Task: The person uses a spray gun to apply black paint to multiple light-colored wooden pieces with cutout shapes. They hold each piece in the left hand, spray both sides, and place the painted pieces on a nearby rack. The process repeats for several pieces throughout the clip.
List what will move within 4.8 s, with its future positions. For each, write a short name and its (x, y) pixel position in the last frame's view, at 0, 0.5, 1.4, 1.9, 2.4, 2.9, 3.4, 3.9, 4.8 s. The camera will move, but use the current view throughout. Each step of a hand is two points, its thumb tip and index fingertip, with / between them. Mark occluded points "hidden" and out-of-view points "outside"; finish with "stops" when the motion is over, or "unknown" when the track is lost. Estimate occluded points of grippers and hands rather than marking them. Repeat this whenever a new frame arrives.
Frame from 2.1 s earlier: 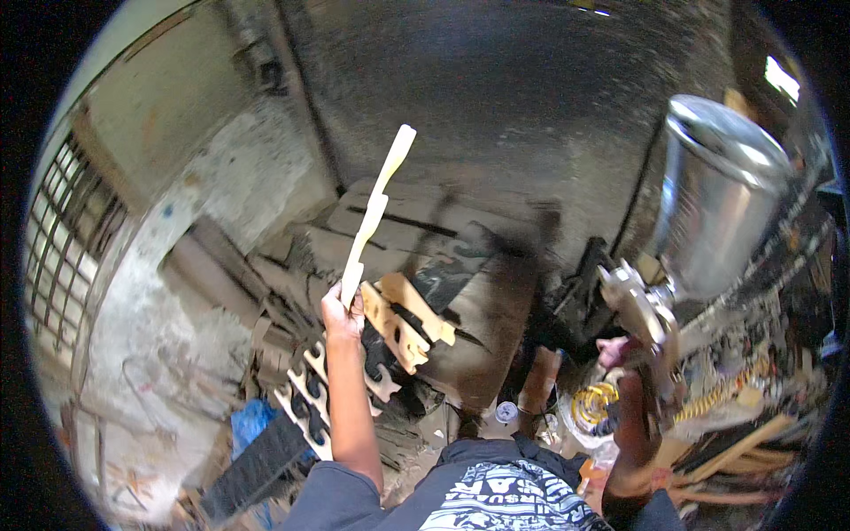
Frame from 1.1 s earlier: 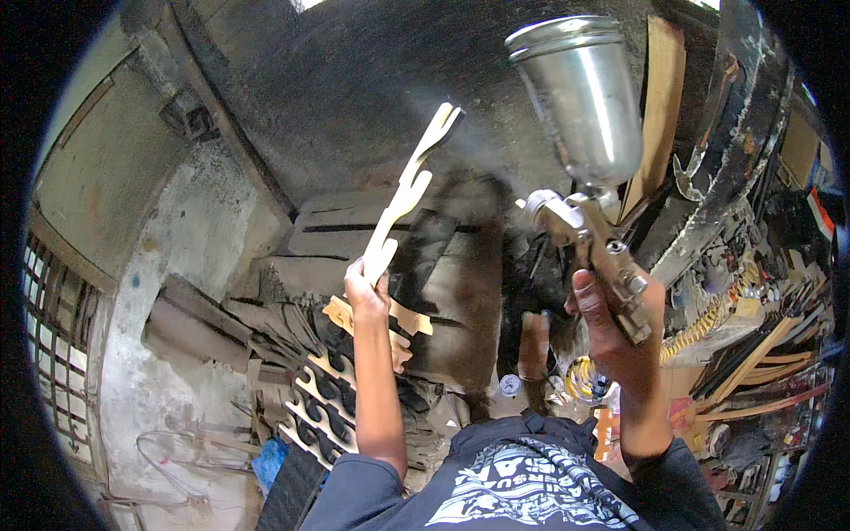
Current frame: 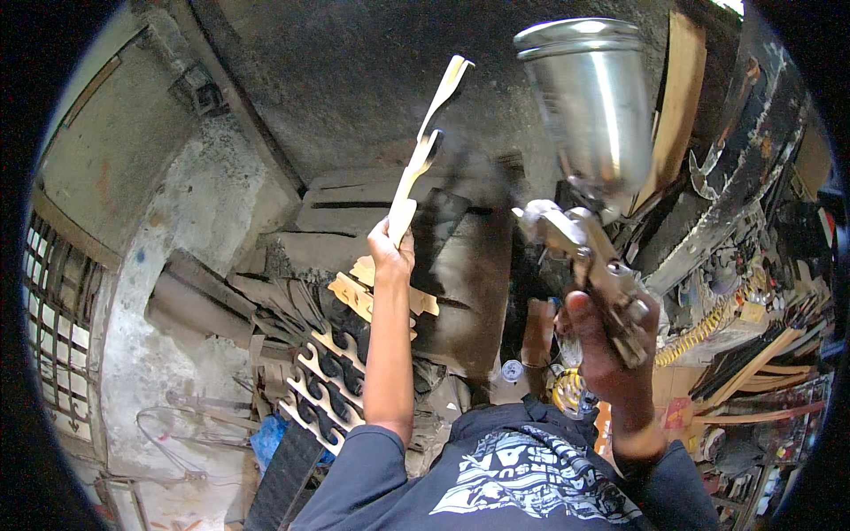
metal spray gun with paint cup: (591, 206) (564, 214) (613, 255) (660, 246) (699, 220) (676, 252) (626, 252) (645, 209) (632, 152)
wooden piece with hook cutouts: (420, 157) (441, 146) (401, 151) (416, 213) (383, 175) (397, 226) (401, 233) (401, 193) (437, 202)
left hand: (385, 218)/(395, 209) (401, 211)/(412, 201) (378, 214)/(382, 213) (354, 227)/(366, 223) (369, 244)/(378, 241) (366, 240)/(363, 238) (358, 235)/(355, 241) (364, 255)/(361, 242) (382, 289)/(377, 283)
right hand: (568, 298)/(572, 291) (554, 301)/(561, 291) (589, 368)/(610, 307) (651, 370)/(659, 334) (702, 323)/(664, 284) (657, 357)/(646, 327) (618, 364)/(622, 330) (631, 275)/(619, 264) (612, 199)/(606, 207)

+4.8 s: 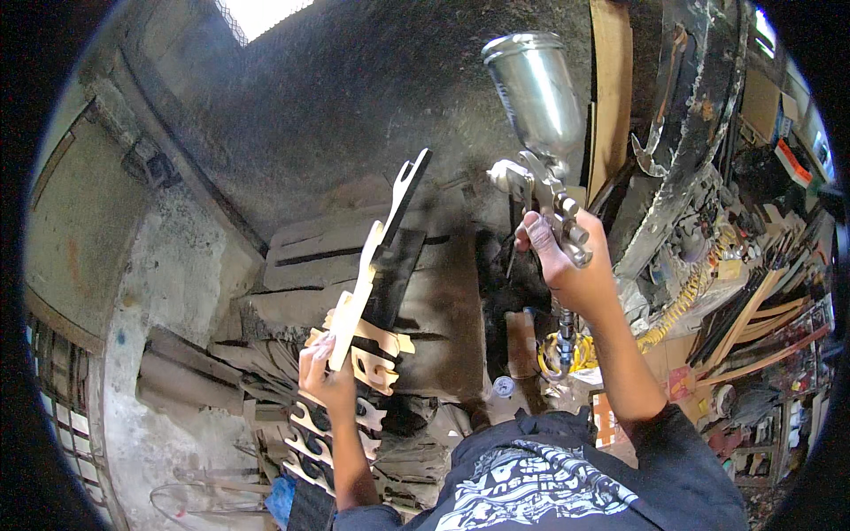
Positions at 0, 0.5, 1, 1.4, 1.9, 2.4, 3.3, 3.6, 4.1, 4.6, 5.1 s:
metal spray gun with paint cup: (545, 166) (524, 256) (542, 293) (531, 297) (488, 286) (492, 261) (500, 261) (496, 253) (490, 266) (504, 269) (538, 278)
wooden piece with hook cutouts: (375, 252) (441, 250) (418, 305) (305, 255) (313, 256) (361, 247) (350, 266) (360, 275) (387, 253) (389, 257) (342, 291)
left hand: (341, 344)/(333, 341) (494, 348)/(485, 326) (397, 247)/(390, 219) (300, 287)/(292, 273) (316, 305)/(302, 309) (352, 245)/(332, 264) (317, 318)/(294, 330) (332, 314)/(307, 328) (362, 241)/(342, 258) (352, 262)/(332, 266) (273, 335)/(252, 340)
right hand: (532, 219)/(529, 227) (498, 338)/(502, 302) (534, 343)/(528, 333) (526, 394)/(522, 358) (491, 393)/(494, 371) (482, 366)/(493, 338) (492, 351)/(498, 333) (487, 344)/(494, 324) (481, 335)/(482, 327) (490, 333)/(492, 326) (546, 348)/(545, 345)

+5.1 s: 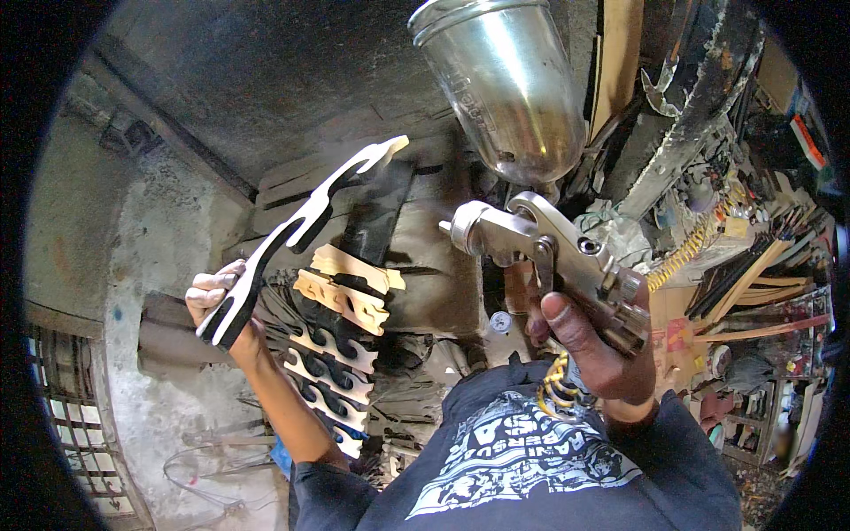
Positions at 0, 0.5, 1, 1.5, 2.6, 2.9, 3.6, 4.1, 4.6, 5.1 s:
metal spray gun with paint cup: (538, 206) (551, 170) (500, 208) (549, 172) (412, 184) (440, 172) (454, 204) (508, 229) (587, 225) (574, 149)
wooden piece with hook cutouts: (299, 228) (268, 245) (346, 156) (359, 175) (335, 451) (335, 451) (314, 446) stops
wooden piece with hook cutouts: (340, 301) (340, 301) (340, 301) (340, 301) (340, 301) (340, 301) (340, 301) (351, 295) (328, 310) (335, 177)
left hand: (239, 286)/(218, 295) (183, 323)/(182, 307) (338, 234)/(349, 234) (343, 255)/(352, 253) (291, 441)/(295, 444) (292, 440)/(298, 445) (283, 390)/(275, 380) (322, 283)/(316, 278) (294, 346)/(285, 340) (308, 257)/(323, 244)
right hand: (546, 295)/(546, 290) (550, 248)/(536, 248) (499, 326)/(515, 305) (534, 297)/(545, 249) (448, 220)/(446, 222) (479, 209)/(469, 217) (475, 248)/(473, 245) (505, 314)/(507, 291) (569, 328)/(562, 293) (559, 260)/(572, 242)

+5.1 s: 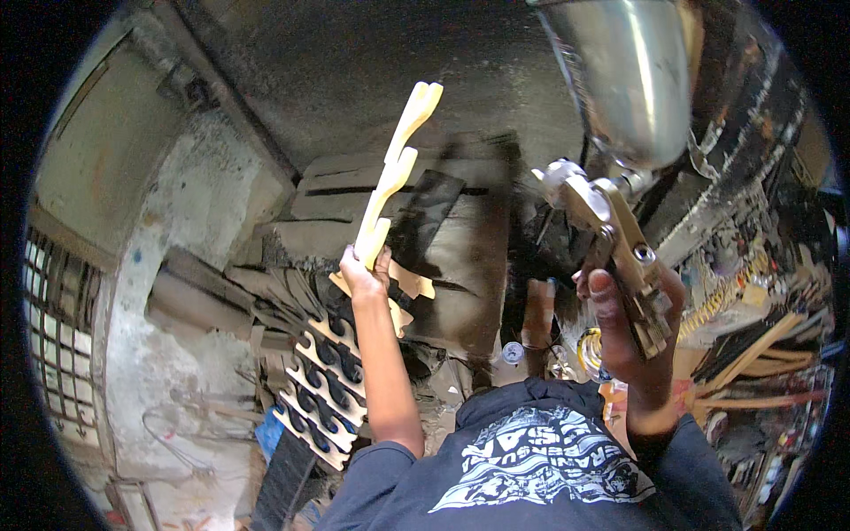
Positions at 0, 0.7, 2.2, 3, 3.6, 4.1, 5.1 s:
metal spray gun with paint cup: (614, 186) (607, 193) (549, 211) (605, 198) (600, 155) (597, 220) (577, 241)
wooden piece with hook cutouts: (393, 175) (413, 171) (440, 148) (428, 189) (424, 205) (396, 202) (385, 216)
left hand: (348, 245)/(365, 236) (359, 235)/(372, 229) (395, 208)/(407, 196) (390, 255)/(389, 257) (378, 280)/(374, 283) (447, 290)/(440, 267) (343, 219)/(334, 228)
right hand: (589, 274)/(600, 263) (589, 276)/(592, 273) (539, 290)/(548, 280) (582, 260)/(576, 261) (591, 205)/(579, 223) (571, 258)/(562, 256) (572, 337)/(578, 314)

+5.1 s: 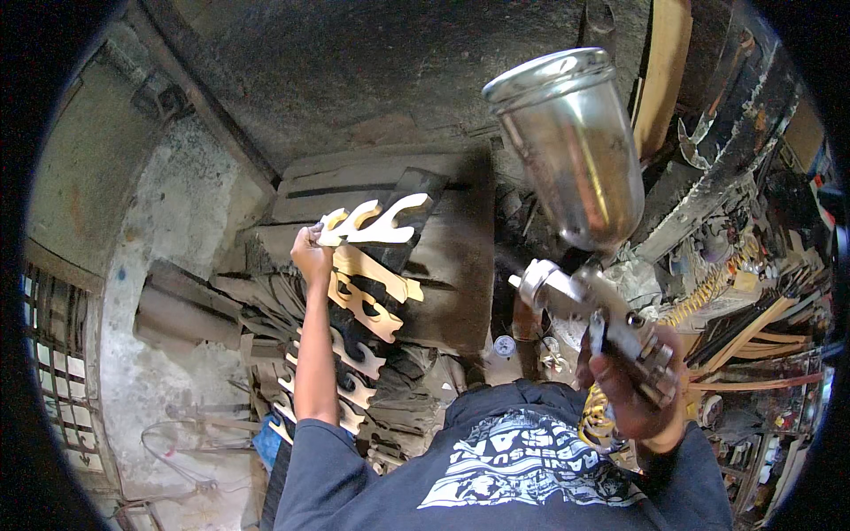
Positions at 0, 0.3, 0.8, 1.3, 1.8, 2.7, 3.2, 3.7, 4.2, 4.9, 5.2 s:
metal spray gun with paint cup: (588, 259) (617, 247) (641, 236) (541, 283) (545, 228) (560, 268) (557, 266) (489, 259) (520, 245) (553, 235) (504, 246)
wooden piece with hook cutouts: (372, 226) (369, 205) (317, 243) (328, 249) (364, 226) (427, 256) (282, 170) (287, 185) (346, 200) (330, 216) (312, 237)
left hand: (327, 227)/(318, 237) (323, 257)/(322, 247) (280, 269)/(292, 265) (277, 263)/(295, 257) (393, 297)/(401, 281) (368, 187)/(364, 160) (272, 242)/(256, 248) (271, 256)/(258, 268) (338, 206)/(316, 216) (298, 271)/(271, 284) (268, 305)/(246, 318)
right hand: (585, 362)/(589, 335) (630, 338)/(604, 301) (602, 355)/(592, 323) (566, 395)/(563, 366) (513, 289)/(505, 266) (541, 328)/(536, 311) (536, 378)/(527, 345) (495, 380)/(504, 351) (497, 370)/(514, 339) (532, 328)/(527, 309) (499, 363)/(510, 335)

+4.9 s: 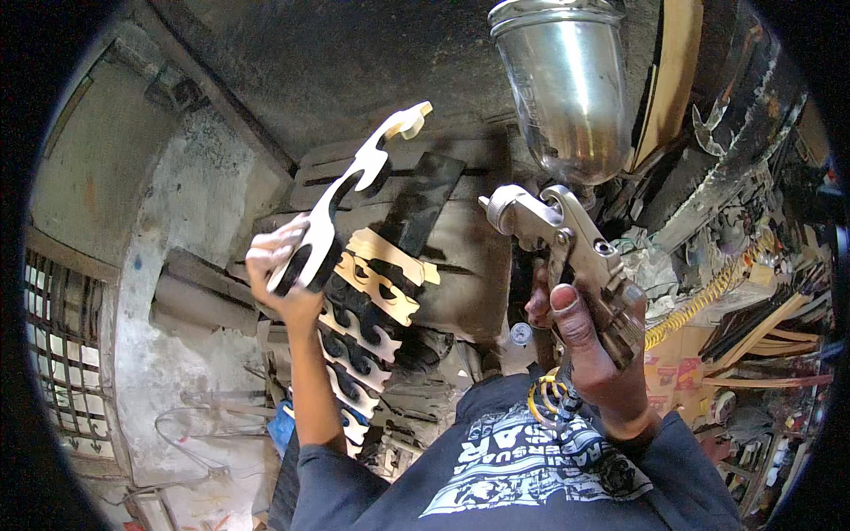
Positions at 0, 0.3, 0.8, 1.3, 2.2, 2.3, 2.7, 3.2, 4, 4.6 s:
metal spray gun with paint cup: (568, 199) (520, 210) (503, 210) (507, 208) (589, 202) (571, 215) (586, 183) (616, 184) (625, 184) (495, 162)
wooden piece with hook cutouts: (348, 189) (330, 210) (341, 219) (363, 190) (328, 220) (321, 220) (314, 244) (411, 166) (343, 274) (328, 466)
left hand: (315, 243)/(288, 255) (285, 276)/(263, 290) (316, 279)/(291, 291) (347, 203)/(323, 213) (259, 281)/(236, 283) (253, 289)/(232, 290) (225, 315)/(218, 312) (403, 241)/(415, 237) (322, 344)/(324, 335) (288, 448)/(292, 455)
right hand: (549, 292)/(544, 275) (516, 328)/(527, 301) (488, 320)/(513, 271) (497, 305)/(508, 279) (571, 289)/(578, 270) (564, 318)/(588, 276) (583, 265)/(579, 247) (570, 307)/(571, 289) (570, 310)/(571, 292) (505, 204)/(506, 193)

